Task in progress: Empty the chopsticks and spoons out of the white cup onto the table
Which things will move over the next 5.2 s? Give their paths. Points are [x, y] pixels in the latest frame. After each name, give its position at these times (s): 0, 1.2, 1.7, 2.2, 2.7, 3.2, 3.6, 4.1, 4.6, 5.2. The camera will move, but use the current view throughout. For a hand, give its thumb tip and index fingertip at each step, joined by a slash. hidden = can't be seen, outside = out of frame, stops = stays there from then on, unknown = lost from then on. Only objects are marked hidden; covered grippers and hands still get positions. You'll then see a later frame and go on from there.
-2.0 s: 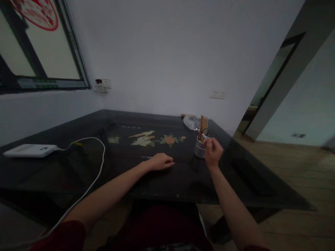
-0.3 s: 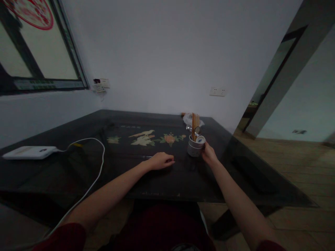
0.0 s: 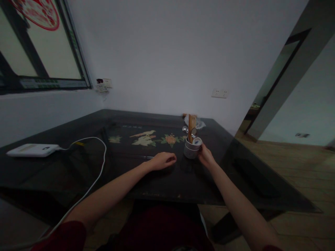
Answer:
white cup: [192, 149] [177, 151] stops
bunch of chopsticks with metal spoon: [190, 130] [190, 130] [190, 130] [190, 130] [190, 130] [175, 132] [175, 131] [171, 127] [158, 116] [138, 131]
left hand: [175, 162]/[175, 162] [175, 160]/[173, 147] [173, 162]/[174, 148] [166, 142]/[170, 142] [175, 140]/[177, 139] [177, 137]/[178, 138] [176, 136]/[176, 139] [174, 129]/[174, 133] [160, 111]/[163, 115] [138, 127]/[141, 126]
right hand: [200, 141]/[196, 142] [183, 151]/[179, 145] [177, 161]/[178, 146] stops

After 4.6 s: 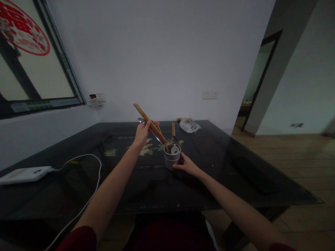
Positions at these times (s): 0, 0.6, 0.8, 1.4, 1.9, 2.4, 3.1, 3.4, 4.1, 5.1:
bunch of chopsticks with metal spoon: [150, 125] [133, 142] [132, 145] [130, 151] [132, 156] [134, 160] stops
left hand: [151, 120]/[154, 123] [132, 137]/[135, 137] [133, 140]/[135, 140] [135, 146]/[135, 147] [137, 152]/[137, 152] [140, 155]/[138, 155] [140, 156]/[136, 153] [137, 156]/[134, 155] [136, 157]/[134, 156] [134, 156]/[132, 157]

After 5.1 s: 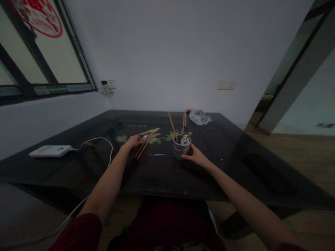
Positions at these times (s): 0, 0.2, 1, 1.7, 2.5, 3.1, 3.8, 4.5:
left hand: [143, 143]/[141, 144] [144, 142]/[141, 142] [150, 144]/[145, 143] [148, 144]/[144, 144] unknown
right hand: [181, 157]/[182, 145] [182, 157]/[182, 145] [181, 157]/[182, 144] [182, 157]/[182, 144] [181, 157]/[182, 144] [181, 157]/[182, 144] [182, 157]/[183, 143] [189, 142]/[189, 132]

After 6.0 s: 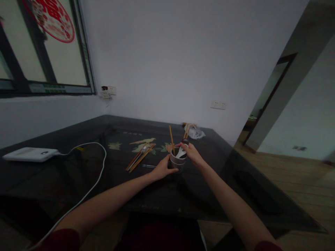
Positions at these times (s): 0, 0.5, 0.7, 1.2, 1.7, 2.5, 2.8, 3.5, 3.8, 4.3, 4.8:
bunch of chopsticks with white spoon: [183, 146] [185, 139] [187, 135] [184, 128] [148, 138] [146, 150] [147, 156] [146, 157] [146, 160] stops
left hand: [178, 171]/[177, 156] [179, 170]/[177, 156] [179, 170]/[176, 156] [171, 163]/[166, 143] [143, 142]/[153, 144] [147, 151]/[145, 157] [148, 153]/[145, 157] [147, 160]/[147, 160] [144, 159]/[146, 158] [143, 162]/[146, 159] [139, 155]/[139, 150]
right hand: [180, 143]/[177, 147] [183, 133]/[181, 138] [186, 128]/[184, 133] [183, 120]/[180, 126] [146, 128]/[144, 134] [146, 142]/[143, 146] [150, 147]/[149, 149] [149, 154]/[150, 148] [149, 154]/[150, 150] [148, 156]/[149, 151] [149, 165]/[149, 156]

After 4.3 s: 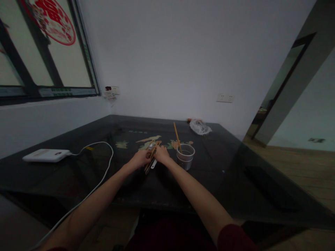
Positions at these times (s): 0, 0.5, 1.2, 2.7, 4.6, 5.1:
single wooden chopstick: [177, 137] [177, 137] [177, 137] [177, 137] [157, 152] [157, 158]
left hand: [151, 160]/[153, 156] [146, 153]/[146, 148] [146, 152]/[147, 148] [148, 152]/[149, 151] stops
right hand: [155, 154]/[156, 149] [156, 163]/[156, 154] [151, 167]/[153, 160] [184, 137]/[184, 136] [156, 149]/[156, 139] [159, 154]/[161, 145]

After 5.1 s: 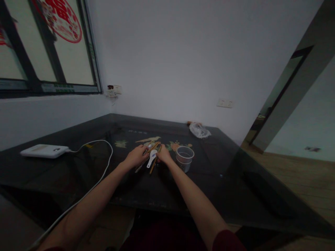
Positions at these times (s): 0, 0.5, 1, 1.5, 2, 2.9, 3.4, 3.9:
white cup: [184, 158] [184, 158] [184, 158] [186, 158] [167, 139] [133, 143] stops
left hand: [149, 154]/[149, 151] [151, 151]/[152, 148] [168, 163]/[168, 148] [187, 168]/[182, 151] [169, 146]/[163, 136] [136, 147]/[130, 139] [137, 149]/[132, 140] [137, 149]/[132, 140]
right hand: [158, 155]/[160, 146] [155, 158]/[154, 153] [180, 181]/[176, 183] [195, 170]/[194, 176] [195, 172]/[193, 170] stops

